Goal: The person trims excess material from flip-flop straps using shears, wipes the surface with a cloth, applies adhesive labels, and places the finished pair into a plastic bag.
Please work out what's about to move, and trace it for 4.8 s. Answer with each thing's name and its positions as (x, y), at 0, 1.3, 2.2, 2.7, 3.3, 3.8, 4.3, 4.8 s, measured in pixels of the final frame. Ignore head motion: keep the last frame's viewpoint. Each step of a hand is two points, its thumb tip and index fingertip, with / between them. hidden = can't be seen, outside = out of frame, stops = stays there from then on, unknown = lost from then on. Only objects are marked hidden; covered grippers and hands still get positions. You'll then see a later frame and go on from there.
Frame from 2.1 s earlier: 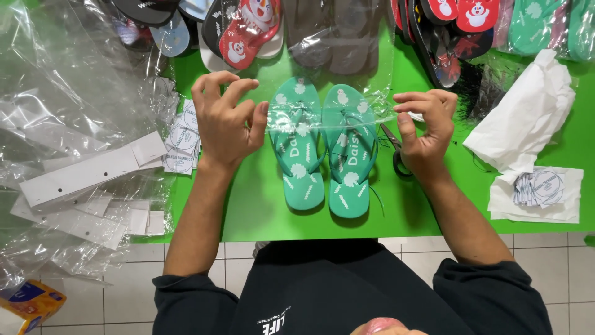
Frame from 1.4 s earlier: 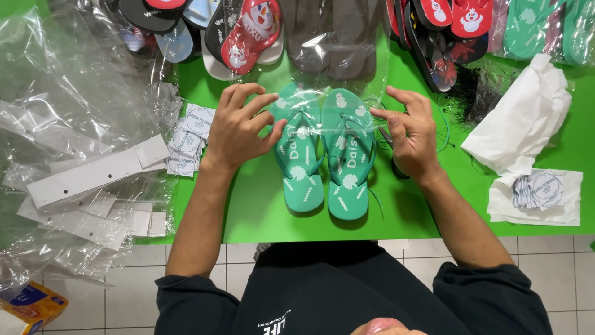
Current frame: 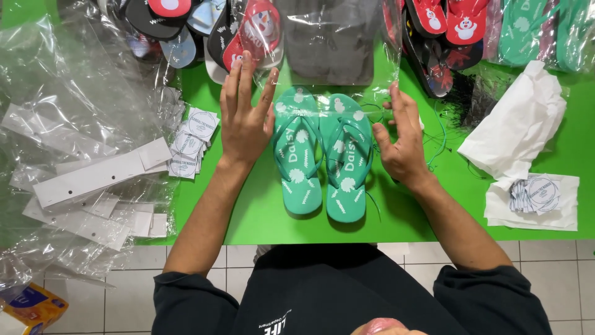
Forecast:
pair of green Daisy flip-flops: (324, 154) (324, 157) (329, 157) (336, 178) (346, 197) (330, 193) (331, 171) (333, 149)
clear plastic bag: (327, 42) (323, 50) (317, 55) (311, 54) (315, 53) (310, 52) (311, 49) (307, 49)
left hand: (264, 99)/(272, 71) (273, 110)/(278, 81) (269, 109)/(276, 80) (266, 106)/(270, 79) (269, 109)/(275, 82) (281, 116)/(280, 86) (264, 114)/(284, 89) (266, 122)/(292, 96)
right hand: (376, 123)/(395, 83) (307, 193)/(312, 153) (313, 171)/(324, 137) (322, 209)/(337, 164) (337, 234)/(355, 181) (328, 234)/(344, 179) (329, 206)/(348, 155) (322, 182)/(347, 135)

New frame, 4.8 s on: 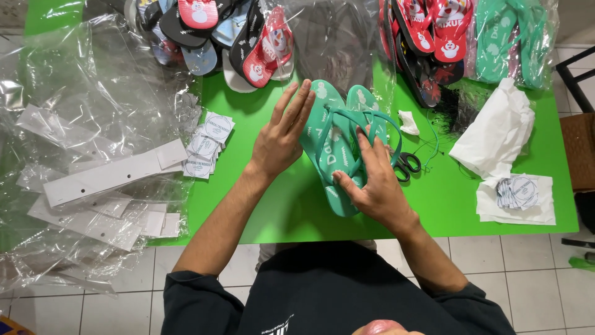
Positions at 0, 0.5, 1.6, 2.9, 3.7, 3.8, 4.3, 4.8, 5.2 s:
pair of green Daisy flip-flops: (346, 146) (344, 145) (341, 123) (327, 85) (349, 67) (350, 68) (344, 84) (366, 69) (362, 54)
clear plastic bag: (330, 54) (328, 51) (324, 45) (317, 53) (331, 43) (333, 45) (334, 52) (358, 53) (359, 50)
left hand: (288, 119)/(316, 93) (282, 118)/(313, 89) (297, 119)/(327, 98) (308, 125)/(342, 108) (333, 154)/(349, 128) (339, 152)/(333, 146) (370, 79)/(368, 92) (349, 125)/(321, 87) (299, 96)/(319, 91)
right hand: (337, 176)/(360, 132) (335, 172)/(351, 131) (346, 142)/(340, 110) (330, 108)/(327, 74) (341, 93)/(349, 58) (347, 96)/(351, 60) (335, 111)/(330, 85) (369, 100)/(376, 59) (363, 81)/(380, 39)

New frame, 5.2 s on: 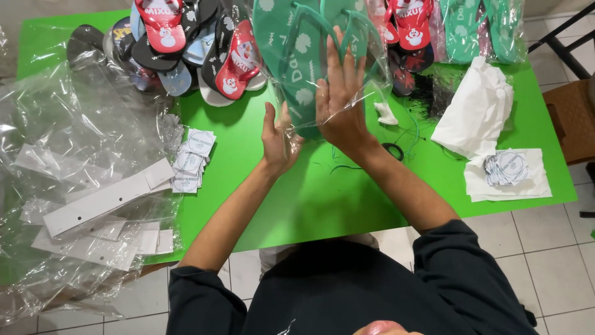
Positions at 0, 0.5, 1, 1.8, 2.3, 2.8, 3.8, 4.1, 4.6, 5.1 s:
pair of green Daisy flip-flops: (318, 54) (309, 47) (310, 42) (324, 48) (305, 56) (306, 51) (314, 107) (313, 104) stops
clear plastic bag: (318, 51) (314, 51) (314, 48) (327, 50) (308, 58) (310, 65) (319, 106) stops
left hand: (269, 103)/(293, 95) (322, 125)/(317, 139) (306, 118)/(319, 131) (310, 123)/(276, 96) (311, 103)/(318, 102) (327, 135)/(333, 135) (287, 139)/(288, 130) (265, 117)/(254, 107) (271, 121)/(263, 109) (270, 118)/(274, 121)
right hand: (324, 80)/(331, 38) (307, 61)/(334, 18) (311, 60)/(332, 18) (320, 60)/(329, 21) (299, 80)/(301, 43) (314, 65)/(309, 42) (322, 136)/(307, 96) (330, 130)/(322, 89) (329, 121)/(318, 80) (329, 117)/(319, 75)

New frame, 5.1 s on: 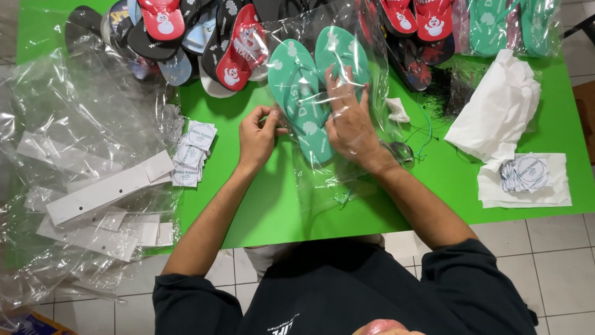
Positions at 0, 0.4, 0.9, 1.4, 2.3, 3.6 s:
small white printed label: hidden hidden hidden hidden (329, 173) (313, 145)
left hand: (274, 112)/(279, 116) (260, 109)/(265, 114) (221, 126)/(211, 117) (204, 140)/(203, 142) (315, 172)/(313, 186) (291, 152)/(296, 150)
right hand: (337, 113)/(328, 68) (333, 129)/(325, 88) (336, 187)/(321, 178) (338, 192)/(326, 189) (340, 194)/(336, 184) (310, 146)/(319, 134)

